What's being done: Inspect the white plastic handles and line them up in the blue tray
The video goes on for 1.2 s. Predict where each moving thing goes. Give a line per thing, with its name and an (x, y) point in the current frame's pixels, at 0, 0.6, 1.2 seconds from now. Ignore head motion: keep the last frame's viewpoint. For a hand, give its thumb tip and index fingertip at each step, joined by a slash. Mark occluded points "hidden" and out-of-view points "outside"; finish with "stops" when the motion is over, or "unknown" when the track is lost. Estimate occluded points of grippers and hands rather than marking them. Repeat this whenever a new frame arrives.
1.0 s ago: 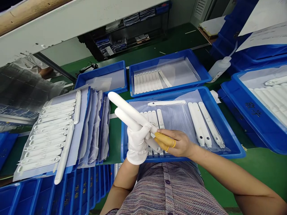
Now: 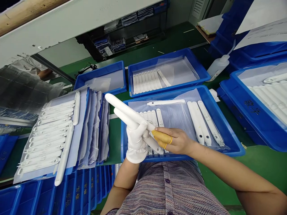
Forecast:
white plastic handle: (131, 114) (132, 115) (143, 124)
white plastic handle: (135, 128) (136, 129) (140, 132)
right hand: (159, 139)/(150, 141) (158, 138)/(152, 143) (160, 140)/(156, 135)

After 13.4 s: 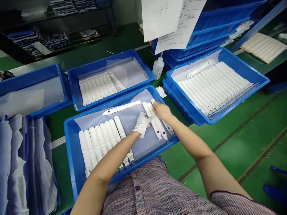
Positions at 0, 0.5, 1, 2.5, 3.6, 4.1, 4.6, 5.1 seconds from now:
white plastic handle: (152, 120) (132, 116) (78, 142) (73, 148) (67, 150) (55, 158) (53, 163) (53, 166)
white plastic handle: (157, 121) (155, 121) (86, 144) (10, 182) outside (83, 151) (72, 167) (72, 167)
left hand: (155, 118)/(147, 115) (132, 112)/(131, 114) (76, 138)/(76, 136) (70, 142)/(69, 137) (65, 150)/(62, 144) (54, 151)/(55, 145) (51, 150)/(53, 156) (43, 157)/(53, 160)
right hand: (155, 110)/(154, 107) (158, 128)/(159, 125) (110, 154)/(112, 146) (85, 162)/(93, 153) (76, 169)/(87, 150) (121, 138)/(125, 136) (124, 148)/(124, 144) (81, 196)/(67, 208)

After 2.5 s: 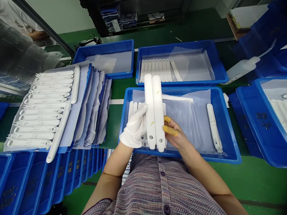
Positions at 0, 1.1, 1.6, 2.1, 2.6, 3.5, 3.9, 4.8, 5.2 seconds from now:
white plastic handle: (150, 111) (153, 111) (147, 112) (147, 115) (146, 117) (146, 119) (148, 120) stops
white plastic handle: (158, 113) (165, 114) (179, 117) (179, 125) stops
left hand: (148, 106)/(150, 102) (153, 110)/(150, 104) (146, 107)/(149, 103) (146, 105)/(150, 110) (144, 108)/(151, 113) (145, 109)/(152, 116) (146, 109)/(153, 116) (146, 109)/(154, 116) (146, 109)/(155, 117)
right hand: (162, 126)/(160, 123) (156, 128)/(159, 119) (176, 123)/(177, 123) (174, 133)/(176, 129) (157, 149)/(150, 150) (160, 151)/(153, 152) stops

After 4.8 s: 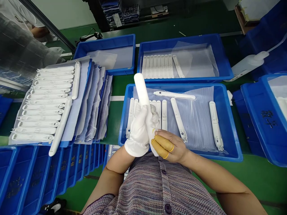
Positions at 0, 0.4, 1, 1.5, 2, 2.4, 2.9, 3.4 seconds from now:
white plastic handle: (146, 114) (147, 115) (149, 113) (150, 116) (142, 119) (153, 120) (163, 118) (163, 121)
white plastic handle: (178, 119) (178, 119) (178, 119) (178, 119) (180, 117) (186, 120) (172, 117) (171, 121)
left hand: (145, 103)/(153, 111) (145, 103)/(154, 112) (144, 103)/(156, 114) (144, 103)/(156, 111) (139, 107)/(148, 111) (151, 112)/(149, 111) (120, 117)/(120, 110) (63, 130)/(66, 128)
right hand: (157, 143)/(152, 146) (156, 144)/(152, 147) (158, 146)/(153, 147) (159, 142)/(154, 144) (178, 121)/(182, 112) (185, 122)/(183, 116) (165, 128)/(169, 121) (165, 129)/(168, 123)

